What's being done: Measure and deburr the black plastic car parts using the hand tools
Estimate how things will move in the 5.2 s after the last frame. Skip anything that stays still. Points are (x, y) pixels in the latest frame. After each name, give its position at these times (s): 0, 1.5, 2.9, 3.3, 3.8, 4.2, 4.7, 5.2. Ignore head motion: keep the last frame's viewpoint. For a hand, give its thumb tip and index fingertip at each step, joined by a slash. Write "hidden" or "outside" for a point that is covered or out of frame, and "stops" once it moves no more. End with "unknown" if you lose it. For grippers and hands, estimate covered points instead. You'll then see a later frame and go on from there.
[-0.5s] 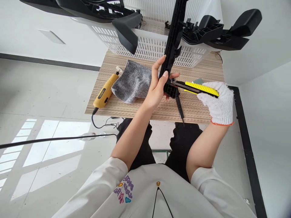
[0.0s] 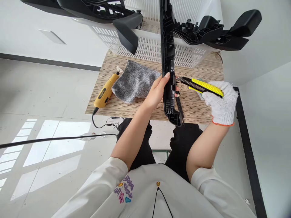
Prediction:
long black plastic car part: (168, 56) (180, 80) (174, 95) (171, 96) (169, 97) stops
yellow and black utility knife: (201, 87) (224, 77) (204, 93) (202, 84) (200, 81) (198, 80) (195, 86) (200, 78)
left hand: (168, 69)/(178, 75) (177, 77)/(189, 83) (171, 71)/(181, 92) (170, 70)/(183, 89) (171, 70)/(181, 89) (169, 68)/(180, 88) (162, 68)/(180, 87) (168, 70)/(179, 88)
right hand: (203, 94)/(206, 85) (222, 89)/(225, 82) (203, 98)/(208, 89) (200, 92)/(207, 84) unknown

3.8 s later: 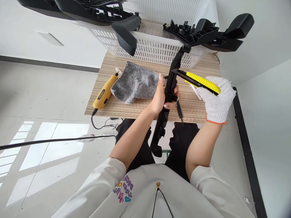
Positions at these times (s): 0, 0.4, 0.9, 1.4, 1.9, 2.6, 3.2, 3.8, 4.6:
yellow and black utility knife: (198, 82) (196, 80) (193, 87) (198, 79) (196, 80) (191, 86) (189, 84) (186, 89) (190, 81)
left hand: (169, 71)/(180, 89) (167, 69)/(179, 89) (161, 69)/(179, 87) (167, 71)/(178, 89) (165, 68)/(180, 87) (157, 68)/(178, 89) (152, 68)/(177, 88) (148, 72)/(176, 88) (159, 68)/(177, 86)

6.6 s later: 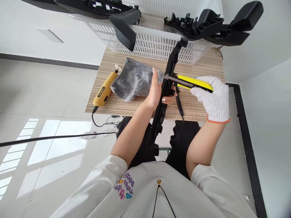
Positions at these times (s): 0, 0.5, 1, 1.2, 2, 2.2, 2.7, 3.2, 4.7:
long black plastic car part: (165, 93) (166, 93) (166, 93) (166, 92) (164, 96) (163, 94) (162, 95) (160, 97) (162, 105)
yellow and black utility knife: (190, 83) (189, 86) (189, 85) (191, 84) (195, 81) (210, 75) (188, 79) (182, 94) (182, 94)
green and white sanding block: hidden (202, 85) (202, 85) (202, 85) (202, 85) (202, 85) (202, 85) (200, 84) (180, 78)
left hand: (150, 65)/(176, 82) (150, 66)/(175, 83) (149, 66)/(174, 84) (150, 66)/(175, 82) (154, 63)/(173, 80) (161, 62)/(172, 81) (163, 63)/(172, 81) (158, 63)/(169, 79) (176, 75)/(175, 91)
right hand: (190, 89)/(193, 81) (191, 90)/(193, 81) (191, 88)/(194, 80) (194, 88)/(197, 79) (197, 87)/(200, 80) (208, 82)/(208, 80) (186, 85)/(188, 85) (195, 87)/(205, 81) (177, 85)/(186, 66)

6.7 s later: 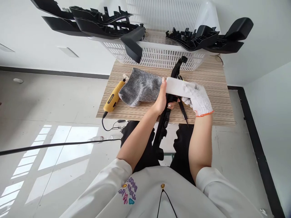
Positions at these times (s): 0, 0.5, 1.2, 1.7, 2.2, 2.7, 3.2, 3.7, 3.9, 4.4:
green and white sanding block: (180, 88) (181, 84) (182, 84) (182, 87) (180, 91) (178, 84) (179, 81) (183, 78) (178, 86) (178, 86)
left hand: (162, 75)/(180, 92) (159, 77)/(181, 94) (162, 74)/(179, 92) (165, 73)/(180, 90) (165, 74)/(180, 88) (169, 77)/(175, 93) (168, 73)/(175, 93) (165, 72)/(176, 93) (165, 73)/(177, 91) (162, 72)/(174, 94)
right hand: (180, 80)/(185, 86) (181, 79)/(185, 86) (183, 78)/(187, 84) (184, 81)/(188, 84) (185, 89)/(183, 88) (184, 93)/(184, 74) (176, 88)/(183, 69) (182, 83)/(192, 69) (177, 88)/(183, 77) (178, 88)/(183, 78)

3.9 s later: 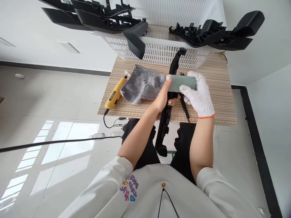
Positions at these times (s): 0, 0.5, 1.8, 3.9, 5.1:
long black plastic car part: (169, 101) (168, 100) (167, 96) (186, 56) (193, 62)
green and white sanding block: (181, 84) (181, 84) hidden (253, 75) (196, 86)
left hand: (168, 70)/(180, 89) (165, 69)/(177, 92) (159, 69)/(175, 87) (169, 82)/(181, 95) (171, 89)/(184, 99)

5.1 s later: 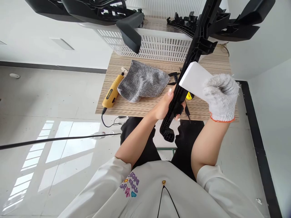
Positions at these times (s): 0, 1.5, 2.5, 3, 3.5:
long black plastic car part: (195, 54) (188, 51) (190, 50) (186, 51) (191, 52)
green and white sanding block: (197, 81) (187, 81) (189, 77) (186, 83) (193, 76)
left hand: (171, 85)/(184, 95) (173, 87)/(180, 93) (173, 85)/(178, 97) (167, 81)/(177, 95) (171, 83)/(177, 98)
right hand: (202, 86)/(205, 83) (191, 78)/(192, 79) (193, 79)/(194, 78) (190, 78)/(192, 78) (197, 73)/(199, 73)

